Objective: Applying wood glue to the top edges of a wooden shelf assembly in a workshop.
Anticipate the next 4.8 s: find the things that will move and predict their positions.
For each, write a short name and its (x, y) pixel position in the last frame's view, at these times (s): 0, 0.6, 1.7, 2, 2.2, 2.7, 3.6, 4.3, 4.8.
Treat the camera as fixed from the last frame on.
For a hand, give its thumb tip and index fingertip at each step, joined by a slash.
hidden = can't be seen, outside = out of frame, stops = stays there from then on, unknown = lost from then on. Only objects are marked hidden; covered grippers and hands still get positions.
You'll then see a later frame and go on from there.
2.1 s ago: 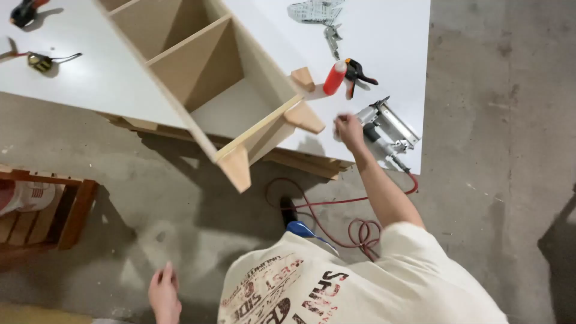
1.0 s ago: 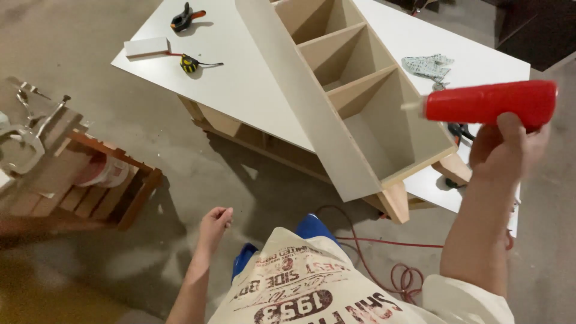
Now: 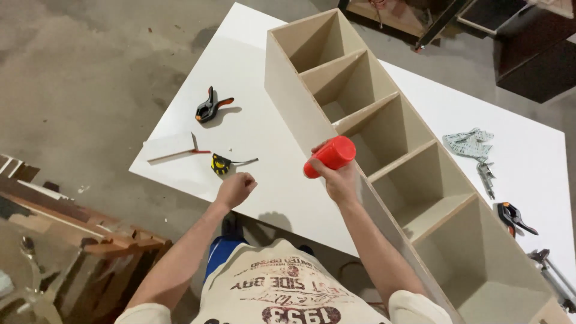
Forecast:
red glue bottle: (329, 157) (273, 2) outside outside outside outside outside outside outside
left hand: (255, 185)/(254, 186) (254, 116)/(255, 115) (272, 107)/(261, 83) (272, 107)/(261, 83) (272, 106)/(262, 83) stops
right hand: (308, 164)/(328, 144) (264, 27)/(289, 7) outside outside outside outside outside outside outside

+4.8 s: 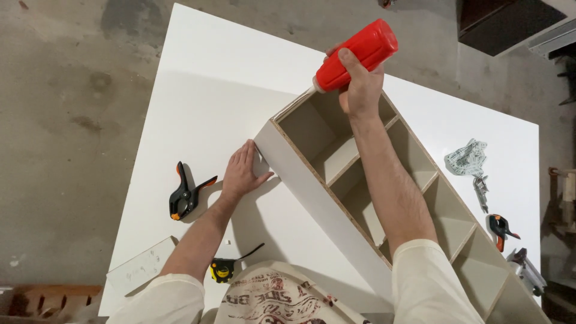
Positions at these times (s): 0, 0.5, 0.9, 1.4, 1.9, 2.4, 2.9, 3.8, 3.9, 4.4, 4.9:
red glue bottle: (355, 57) (373, 46) (382, 39) (395, 31) (406, 25) (413, 31) (423, 45) (442, 73) (445, 76) (457, 93) (467, 109)
right hand: (341, 52)/(353, 42) (359, 38)/(370, 32) (369, 31)/(383, 23) (384, 22)/(397, 15) (395, 12)/(408, 7) (404, 19)/(418, 13) (415, 34)/(428, 29) (433, 63)/(447, 58) (436, 66)/(450, 61) (450, 82)/(462, 79) (461, 98)/(473, 95)

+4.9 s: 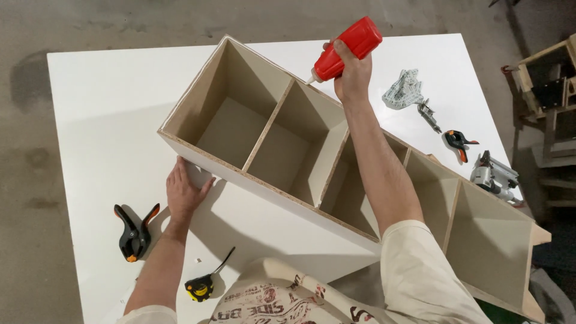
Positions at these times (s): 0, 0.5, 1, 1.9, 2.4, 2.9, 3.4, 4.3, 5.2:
red glue bottle: (347, 50) (363, 61) (379, 71) (412, 94) (431, 110) (447, 120) (460, 128) (487, 148) (512, 167)
left hand: (212, 180)/(179, 157) (213, 179)/(178, 156) (213, 178)/(178, 155) (213, 179)/(179, 157) (334, 251)/(333, 244) (375, 245)/(368, 228) (372, 241)/(360, 225) (368, 240)/(359, 220) (369, 240)/(360, 217)
right hand: (334, 43)/(348, 34) (352, 53)/(366, 44) (369, 63)/(382, 55) (403, 87)/(417, 79) (423, 101)/(435, 94) (438, 112)/(451, 105) (453, 120)/(462, 114) (482, 140)/(489, 133) (509, 159)/(516, 154)

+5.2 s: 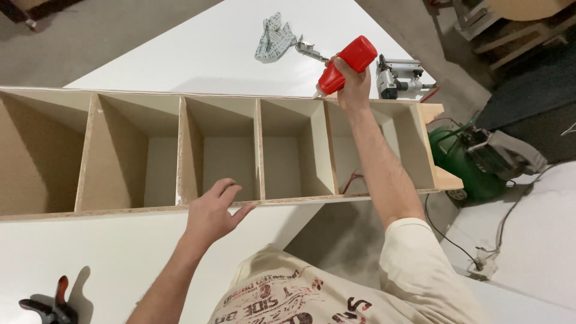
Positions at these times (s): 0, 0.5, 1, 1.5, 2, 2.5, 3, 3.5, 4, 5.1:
red glue bottle: (347, 66) (371, 69) (389, 71) (412, 74) (429, 77) (443, 80) (458, 83) (466, 88) (471, 100) (484, 146)
left hand: (254, 204)/(238, 187) (251, 205)/(236, 188) (248, 205)/(234, 189) (246, 206)/(233, 189) (244, 208)/(234, 191) (330, 214)/(330, 201) (348, 201)/(350, 194) stops
right hand: (334, 60)/(346, 51) (359, 63)/(369, 55) (380, 65)/(390, 58) (403, 66)/(411, 63) (420, 69)/(430, 65) (437, 71)/(447, 69) (451, 73)/(458, 73) (461, 78)/(466, 79) (467, 90)/(474, 90) (481, 137)/(489, 136)

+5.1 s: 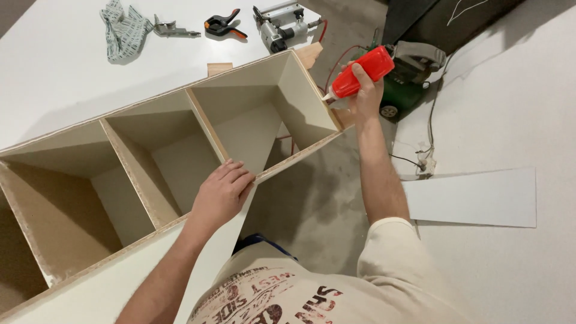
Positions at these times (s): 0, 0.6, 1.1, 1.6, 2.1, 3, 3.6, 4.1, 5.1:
red glue bottle: (362, 73) (376, 94) (383, 108) (267, 81) (217, 54) (222, 64) (236, 92) (253, 113) (276, 150)
left hand: (253, 183)/(253, 178) (252, 181)/(251, 177) (251, 182)/(251, 177) (213, 207)/(200, 197) (214, 203)/(198, 200) (214, 203)/(197, 202) (213, 201)/(196, 203) (212, 202)/(200, 194) (213, 200)/(200, 196)
right hand: (354, 65)/(363, 61) (368, 86)/(381, 82) (375, 100)/(388, 96) (259, 72)/(263, 65) (201, 46)/(216, 36) (206, 58)/(222, 45) (220, 87)/(234, 73) (235, 108)/(254, 93) (260, 148)/(279, 131)

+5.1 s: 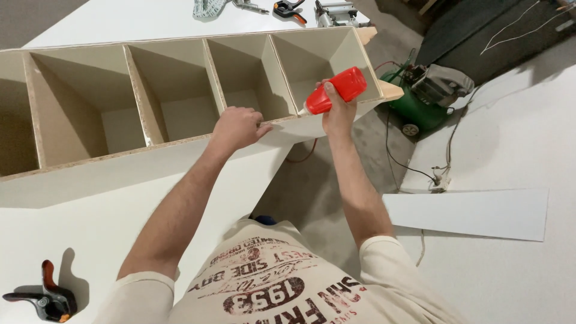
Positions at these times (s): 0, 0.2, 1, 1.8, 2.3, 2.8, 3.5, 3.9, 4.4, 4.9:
red glue bottle: (335, 91) (338, 92) (233, 9) (231, 6) (232, 15) (238, 30) (247, 55) (252, 70) (260, 88) (265, 101)
left hand: (269, 129)/(257, 126) (269, 125)/(264, 112) (223, 135)/(201, 144) (223, 135)/(201, 144) (220, 136)/(201, 138) stops
right hand: (324, 84)/(340, 77) (333, 81)/(348, 76) outside outside (215, 5)/outside (222, 20)/(240, 13) (229, 47)/(246, 38) (237, 63)/(253, 53) (244, 84)/(261, 72) (250, 97)/(266, 86)

